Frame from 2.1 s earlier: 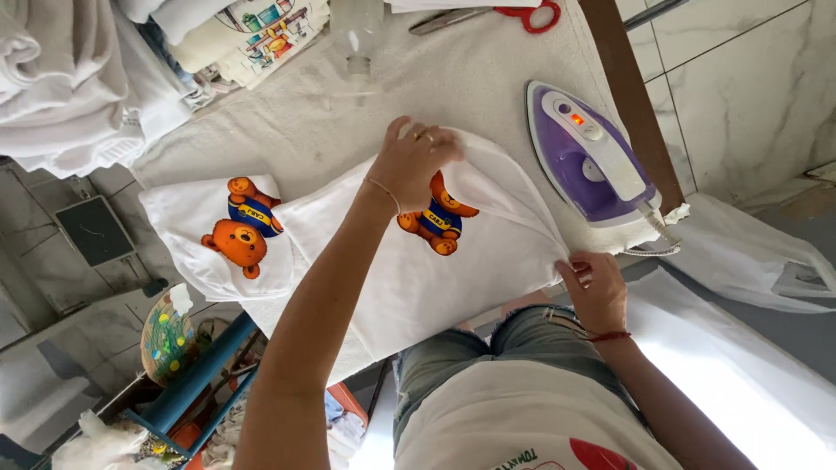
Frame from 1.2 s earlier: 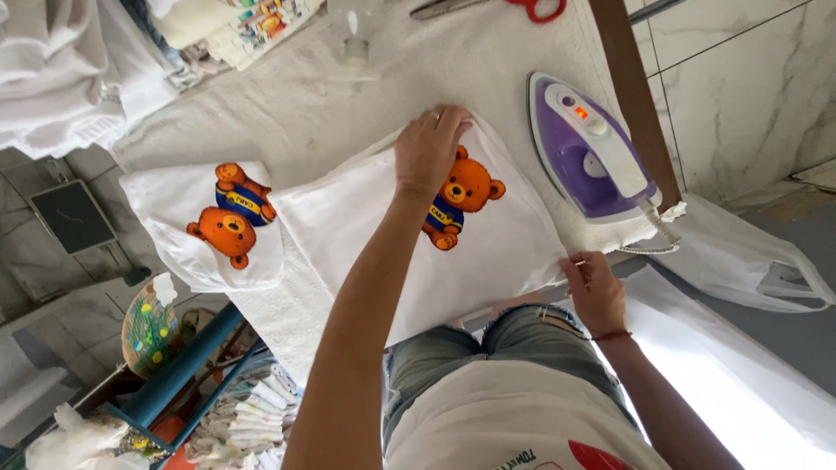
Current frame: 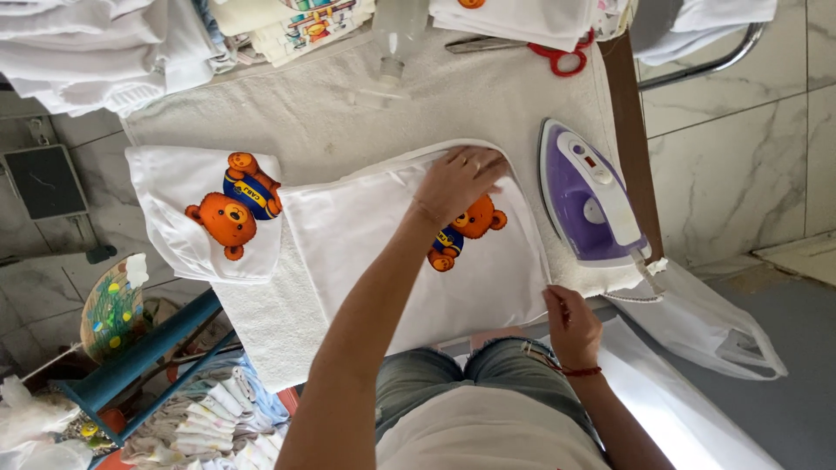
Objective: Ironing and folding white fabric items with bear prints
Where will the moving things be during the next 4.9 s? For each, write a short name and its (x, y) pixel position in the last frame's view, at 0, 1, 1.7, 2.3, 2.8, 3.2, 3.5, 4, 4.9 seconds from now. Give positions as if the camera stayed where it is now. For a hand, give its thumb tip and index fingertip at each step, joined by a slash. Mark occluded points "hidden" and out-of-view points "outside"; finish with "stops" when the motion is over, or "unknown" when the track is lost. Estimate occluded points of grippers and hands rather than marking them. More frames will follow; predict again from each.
white cloth with bear print: (421, 253) (421, 259) (406, 265) (395, 264) (392, 264) (379, 272) (363, 273) (385, 258) (401, 258)
purple and white iron: (592, 198) (592, 198) (592, 198) (600, 261) (496, 201) (496, 305) (472, 184) (421, 277) (364, 209)
left hand: (505, 182)/(504, 166) (476, 162)/(459, 143) (325, 205)/(311, 185) (326, 363)/(324, 358) (325, 350)/(320, 356) (321, 356)/(314, 363) (317, 385)/(301, 388) (344, 371)/(336, 376) (349, 367)/(345, 374)
right hand: (549, 292)/(550, 289) (545, 296)/(549, 289) (556, 293)/(557, 272) (564, 307)/(583, 264) (450, 248)/(470, 206) (462, 356)/(438, 322) (420, 239)/(427, 187) (363, 345)/(353, 322) (304, 268)/(293, 235)

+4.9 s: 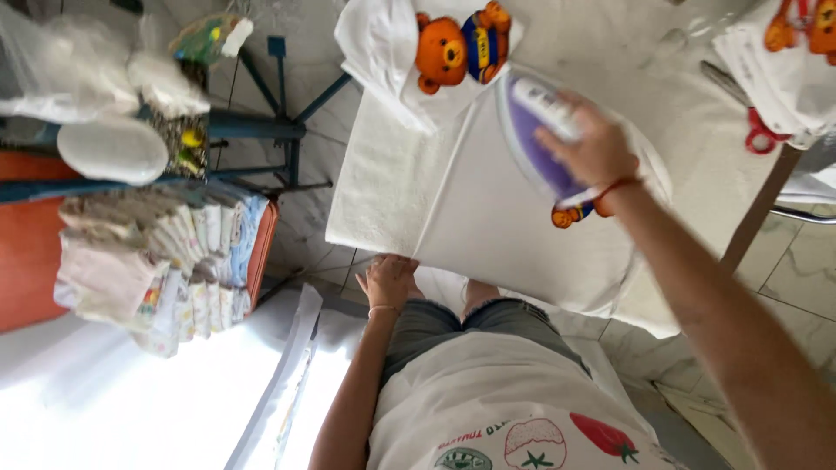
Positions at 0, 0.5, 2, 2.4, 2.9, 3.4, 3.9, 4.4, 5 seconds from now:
white cloth with bear print: (542, 198) (538, 204) (548, 205) (544, 204) (542, 204) (540, 206) (542, 207) (548, 204) (581, 204)
purple and white iron: (549, 137) (532, 146) (564, 136) (671, 209) (570, 130) (531, 155) (534, 138) (493, 248) (644, 265)
left hand: (420, 263)/(403, 267) (421, 262)/(406, 264) (423, 263)/(410, 268) (425, 263)/(412, 266) (423, 262)/(411, 267) (423, 264)/(411, 266) (422, 270)/(412, 267) (420, 265)/(408, 265) (529, 223)/(529, 184)
right hand: (529, 141)/(552, 106) (516, 155)/(532, 121) (567, 136)/(575, 93) (673, 205)/(696, 171) (553, 135)/(571, 100) (517, 159)/(525, 113) (535, 152)/(544, 116) (487, 260)/(483, 219) (662, 254)/(690, 250)

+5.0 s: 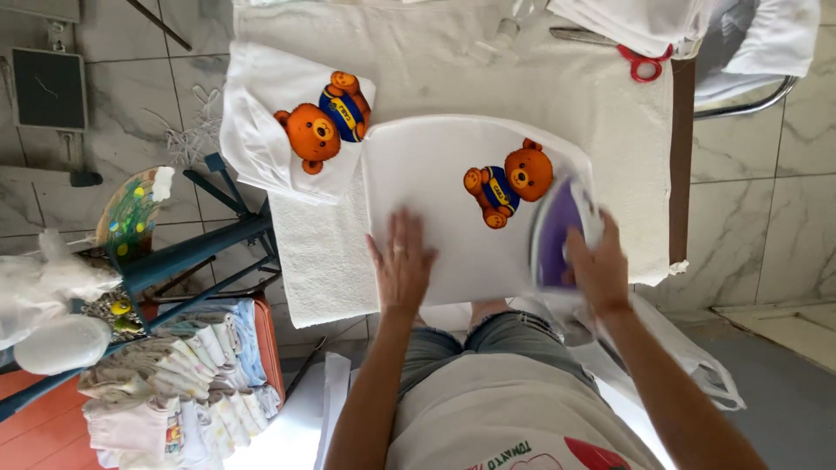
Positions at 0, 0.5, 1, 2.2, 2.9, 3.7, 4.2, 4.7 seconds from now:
white cloth with bear print: (473, 211) (473, 198) (474, 199) (489, 207) (485, 208) (475, 342) (473, 142) (473, 157)
purple and white iron: (564, 238) (568, 227) (552, 245) (534, 282) (680, 198) (662, 204) stops
left hand: (437, 248)/(416, 216) (432, 231)/(415, 199) (431, 231)/(413, 199) (393, 247)/(377, 220) (397, 221)/(376, 213) (318, 398)/(295, 386) (345, 134)/(321, 118) (393, 294)/(386, 305)
right hand: (559, 229)/(591, 209) (563, 232)/(593, 210) (545, 248)/(571, 226) (514, 305)/(511, 265) (658, 190)/(711, 154) (677, 327)/(654, 304) (588, 114)/(621, 72) (567, 271)/(570, 275)

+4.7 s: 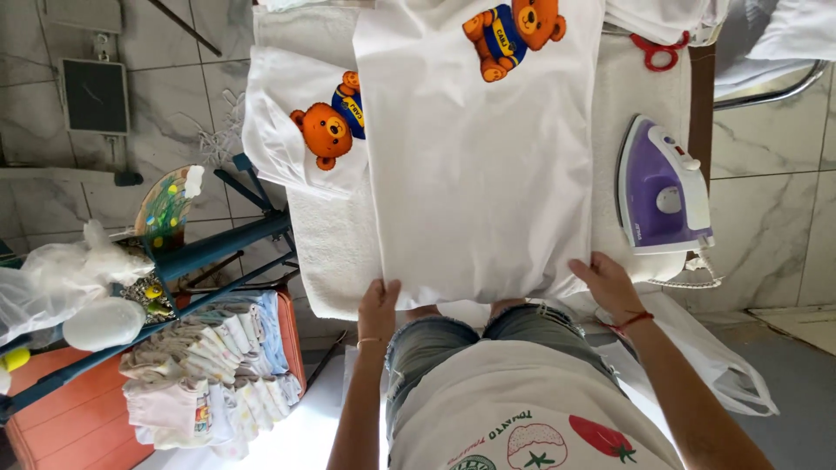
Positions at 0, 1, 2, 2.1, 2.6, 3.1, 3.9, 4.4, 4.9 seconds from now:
white cloth with bear print: (478, 150) (471, 147) (453, 155) (452, 154) (442, 147) (454, 150) (463, 150) (472, 151) (477, 151)
purple and white iron: (664, 189) (640, 207) (502, 231) (497, 177) (459, 190) (375, 256) (517, 164) (526, 187) (569, 286)
left hand: (399, 283)/(393, 294) (377, 277)/(375, 280) (369, 263)/(362, 272) (368, 261)/(361, 270) (366, 267)/(358, 272) (369, 289)/(365, 295) (374, 290)/(369, 293) stops
right hand: (573, 264)/(576, 268) (648, 191)/(663, 165) (520, 216)/(541, 188) (510, 167)/(535, 139) (479, 199)/(477, 164) (408, 256)/(389, 236) (521, 151)/(537, 124) (526, 152)/(563, 136) (557, 267)/(567, 229)

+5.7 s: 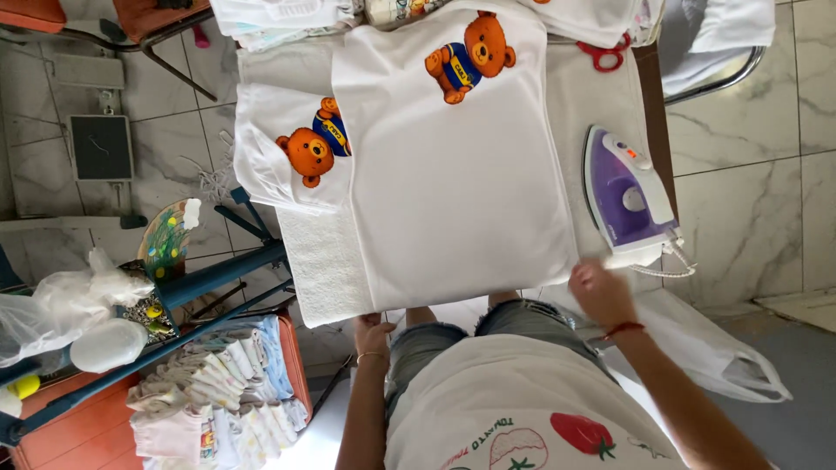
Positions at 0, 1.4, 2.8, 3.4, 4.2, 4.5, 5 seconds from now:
white cloth with bear print: (457, 159) (469, 174) (448, 159) stops
left hand: (395, 324)/(378, 305) (305, 217)/(313, 234) (380, 291)/(382, 300) (382, 292)/(383, 302) (380, 292)/(381, 300) (375, 293)/(376, 300) (383, 293)/(378, 305)
right hand: (574, 271)/(580, 269) (600, 146)/(640, 171) (546, 243)/(544, 231) (537, 256)/(547, 258) (526, 274)/(536, 262) (539, 270)/(541, 271) (509, 242)/(525, 244)

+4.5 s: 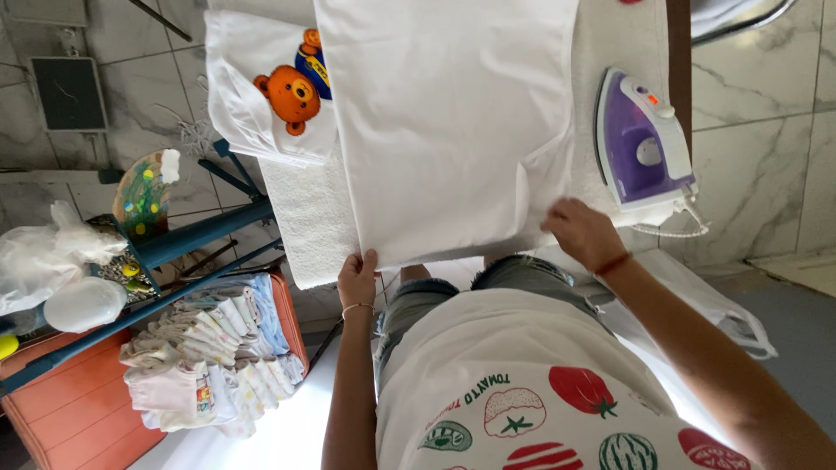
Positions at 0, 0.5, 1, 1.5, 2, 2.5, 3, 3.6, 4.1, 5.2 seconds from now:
white cloth with bear print: (451, 115) (455, 107) (460, 103) (458, 100) (443, 96) (436, 91) (442, 89) (447, 74) (435, 86) (435, 86)
purple and white iron: (643, 141) (643, 141) (643, 141) (643, 141) (554, 114) (502, 202) (461, 210) (519, 125) (469, 115) (413, 172)
left hand: (371, 252)/(372, 259) (379, 252)/(375, 264) (383, 253)/(378, 265) (378, 253)/(378, 269) (375, 260)/(377, 267) (369, 259)/(369, 269) (370, 260)/(368, 265) (429, 113)/(410, 96) (300, 274)/(292, 276) (309, 251)/(306, 242)
right hand: (546, 229)/(548, 229) (515, 198)/(532, 200) (555, 216)/(568, 206) (657, 154)/(693, 145) (543, 104)/(552, 63) (498, 225)/(474, 199) (447, 239)/(427, 206) (497, 113)/(518, 79) (432, 111)/(451, 78) (399, 187)/(402, 158)

